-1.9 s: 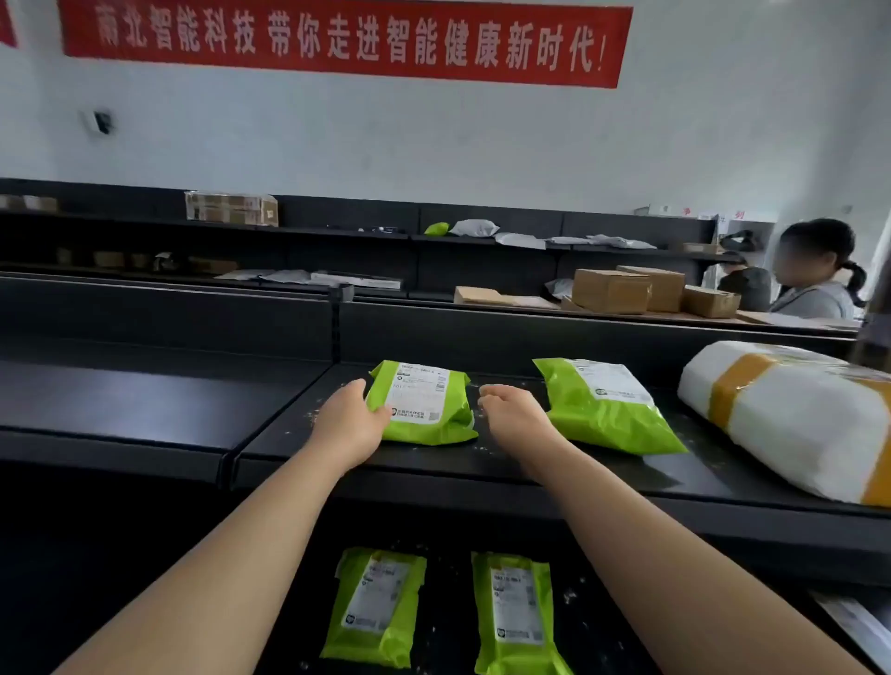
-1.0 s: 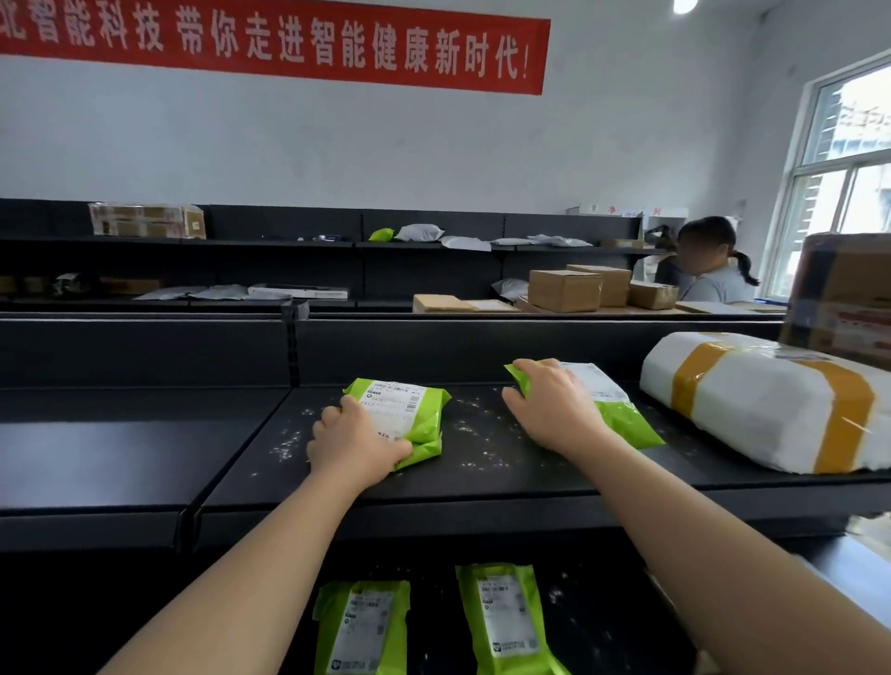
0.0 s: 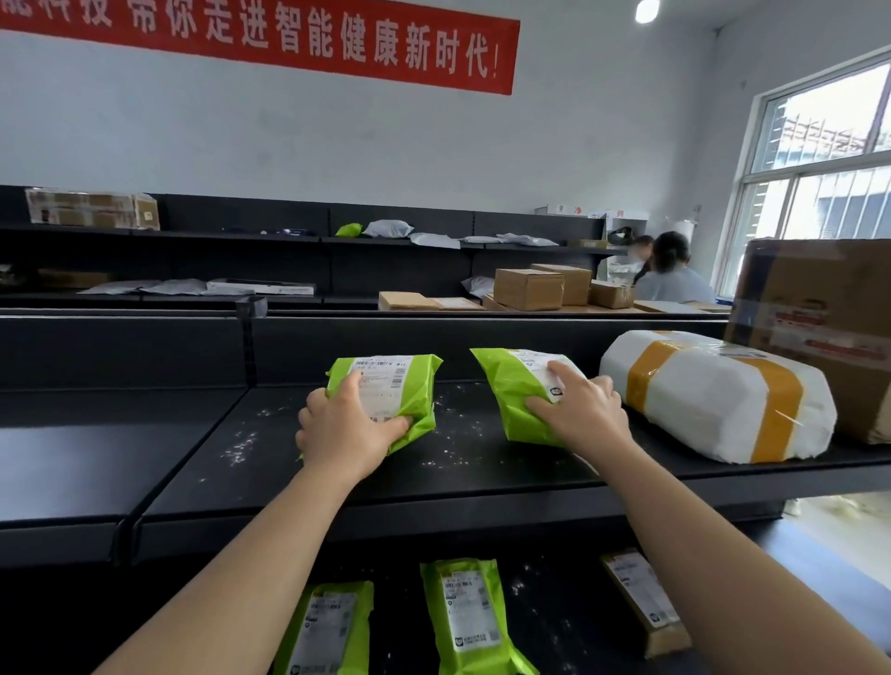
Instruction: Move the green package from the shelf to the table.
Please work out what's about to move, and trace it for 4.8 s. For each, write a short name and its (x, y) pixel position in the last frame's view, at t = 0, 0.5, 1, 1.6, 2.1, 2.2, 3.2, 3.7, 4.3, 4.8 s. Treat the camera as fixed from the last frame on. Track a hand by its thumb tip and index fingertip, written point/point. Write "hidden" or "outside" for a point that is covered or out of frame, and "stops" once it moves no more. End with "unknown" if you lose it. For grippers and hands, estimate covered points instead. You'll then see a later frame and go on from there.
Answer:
green mailer package with white label: (380, 402) (479, 439) (747, 549) outside outside outside outside outside outside outside
puffy green mailer package with white label: (537, 395) (649, 464) outside outside outside outside outside outside outside outside
left hand: (409, 415)/(352, 368) (514, 466)/(449, 393) (825, 614)/(710, 483) outside outside outside outside outside outside outside
right hand: (528, 393)/(551, 359) (649, 470)/(686, 422) outside unknown

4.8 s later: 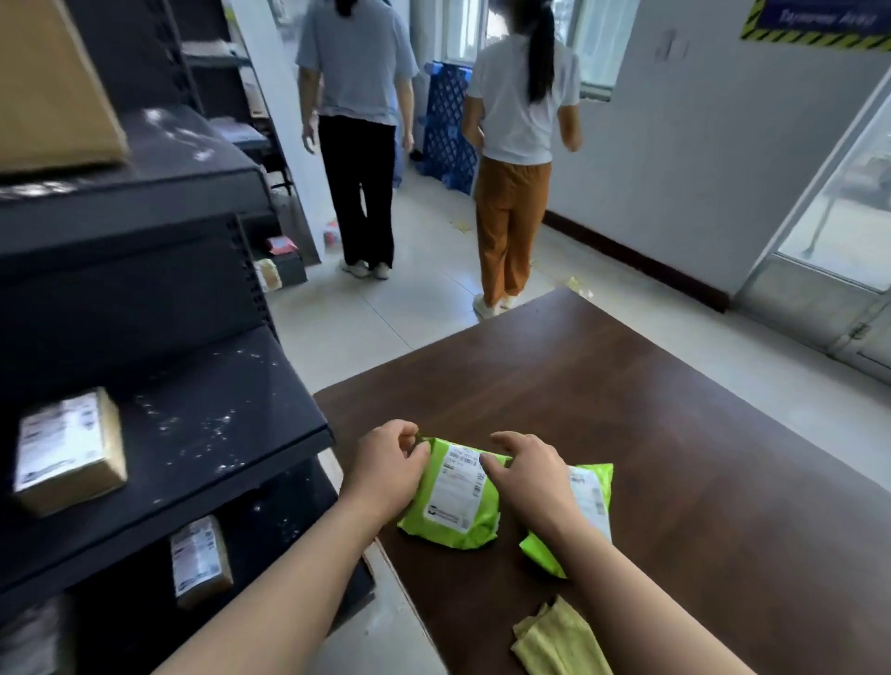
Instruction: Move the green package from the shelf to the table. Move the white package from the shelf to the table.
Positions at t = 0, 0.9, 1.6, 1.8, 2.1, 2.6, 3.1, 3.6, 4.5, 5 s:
left hand: (425, 437)/(415, 422) outside unknown
right hand: (481, 451)/(488, 433) outside unknown

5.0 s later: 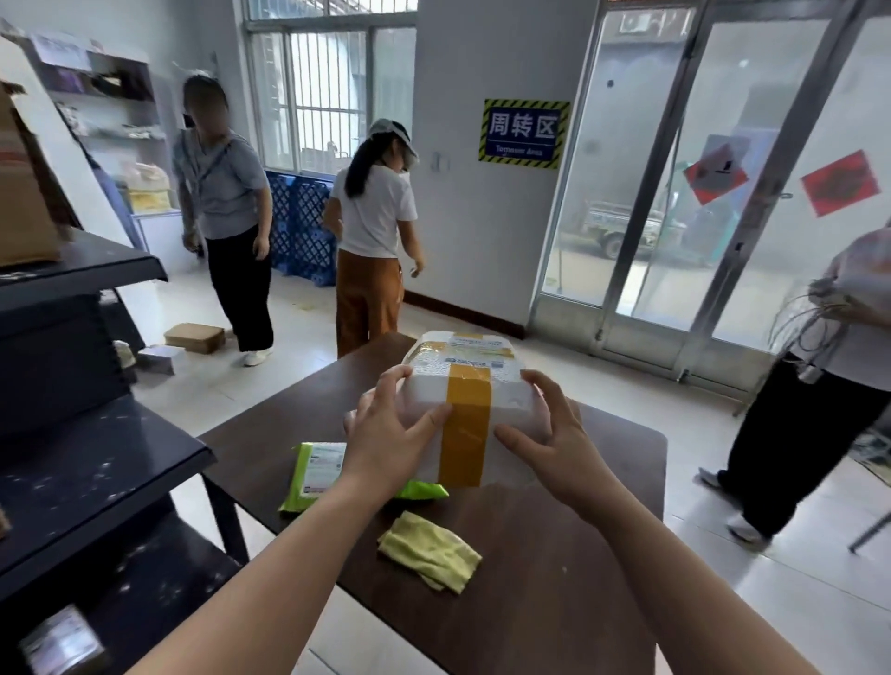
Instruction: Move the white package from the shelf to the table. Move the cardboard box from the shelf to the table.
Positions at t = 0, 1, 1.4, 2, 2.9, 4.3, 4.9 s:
white package with yellow tape: (468, 408) (517, 457) (507, 455) (499, 460) (509, 470) stops
large taped cardboard box: (25, 178) (25, 178) (25, 178) (25, 178) (25, 178) (25, 178) outside
left hand: (444, 402)/(411, 366) (501, 448)/(483, 440) (489, 461)/(475, 449) (475, 470)/(462, 457) (355, 423)/(361, 420) outside outside
right hand: (497, 425)/(523, 369) (541, 464)/(561, 451) (523, 477)/(542, 459) (520, 487)/(530, 470) (413, 422)/(407, 411) outside outside

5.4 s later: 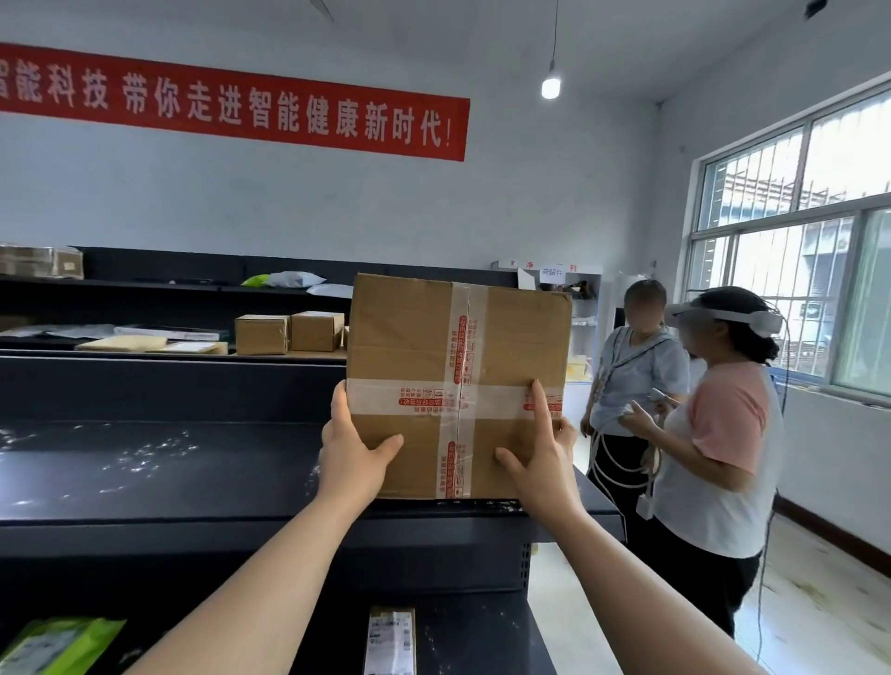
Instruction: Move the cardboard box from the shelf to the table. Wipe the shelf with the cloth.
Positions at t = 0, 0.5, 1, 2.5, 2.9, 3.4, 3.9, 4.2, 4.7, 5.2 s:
large taped cardboard box: (458, 387) (500, 389) (636, 428) hidden hidden hidden hidden hidden hidden hidden
left hand: (400, 433)/(342, 378) (416, 443)/(354, 377) (509, 501)/(444, 402) unknown
right hand: (500, 447)/(539, 378) (539, 469)/(588, 387) (702, 579)/(809, 480) unknown

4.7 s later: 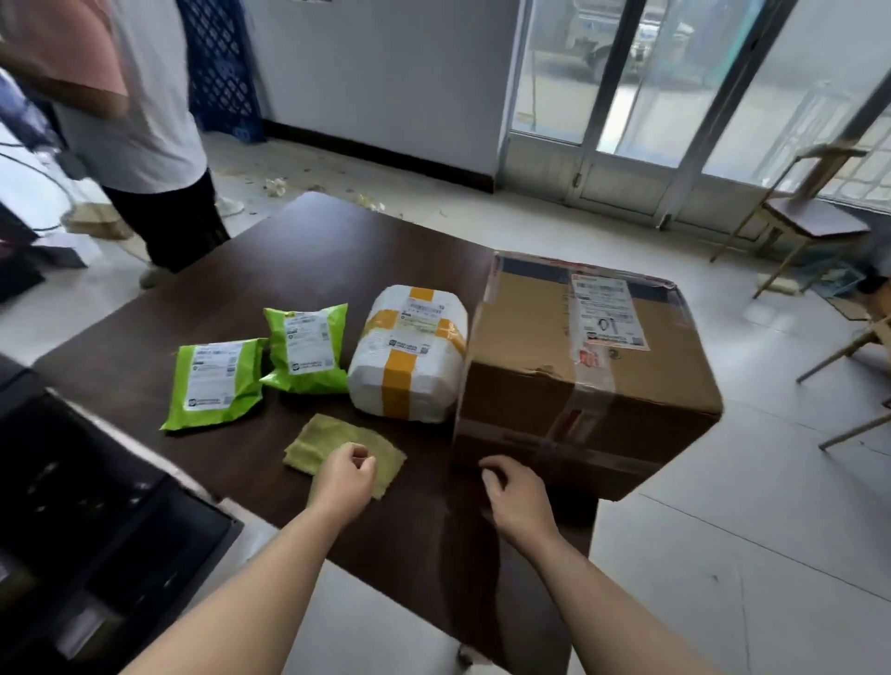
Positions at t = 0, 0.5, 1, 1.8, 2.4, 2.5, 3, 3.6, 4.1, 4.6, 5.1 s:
yellow-green cloth: (341, 451) (341, 451) (326, 440) (103, 418) hidden hidden hidden hidden hidden hidden hidden
left hand: (372, 455)/(366, 452) (284, 454)/(278, 438) (301, 442)/(292, 443) (41, 448)/(58, 459) unknown
right hand: (487, 467)/(478, 458) (392, 454)/(402, 439) (373, 442)/(376, 444) (205, 362)/(201, 361) outside unknown

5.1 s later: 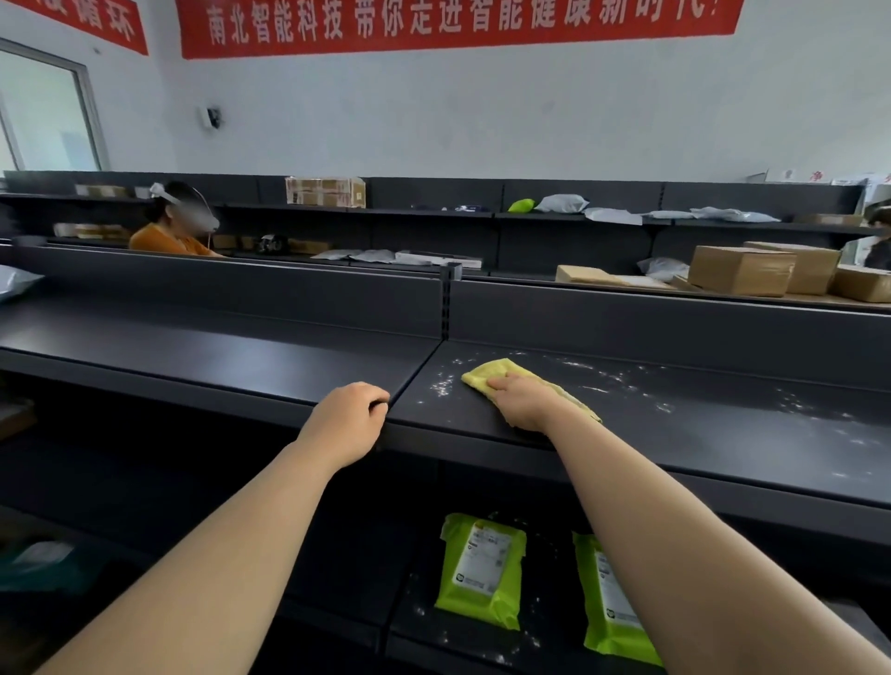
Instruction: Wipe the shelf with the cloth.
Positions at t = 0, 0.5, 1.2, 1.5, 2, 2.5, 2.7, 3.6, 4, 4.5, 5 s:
yellow-green cloth: (507, 383) (432, 379) (499, 419) (496, 420) (431, 383) (448, 370) (454, 358) (543, 350) (495, 372) (425, 392) (554, 401)
left hand: (380, 395)/(389, 390) (362, 396)/(380, 390) (370, 402)/(378, 409) (353, 401)/(378, 393) (344, 396)/(375, 392) (376, 384)/(397, 381) (395, 374)/(409, 373) (408, 370)/(425, 366) (387, 379)/(395, 368) (351, 405)/(364, 415) (399, 411)/(407, 427)
right hand: (498, 390)/(488, 379) (459, 397)/(418, 381) (544, 417)/(493, 427) (512, 427)/(477, 422) (445, 400)/(416, 382) (449, 384)/(417, 373) (454, 372)/(429, 361) (521, 362)/(520, 368) (477, 370)/(474, 385) (420, 405)/(409, 395) (548, 410)/(538, 410)

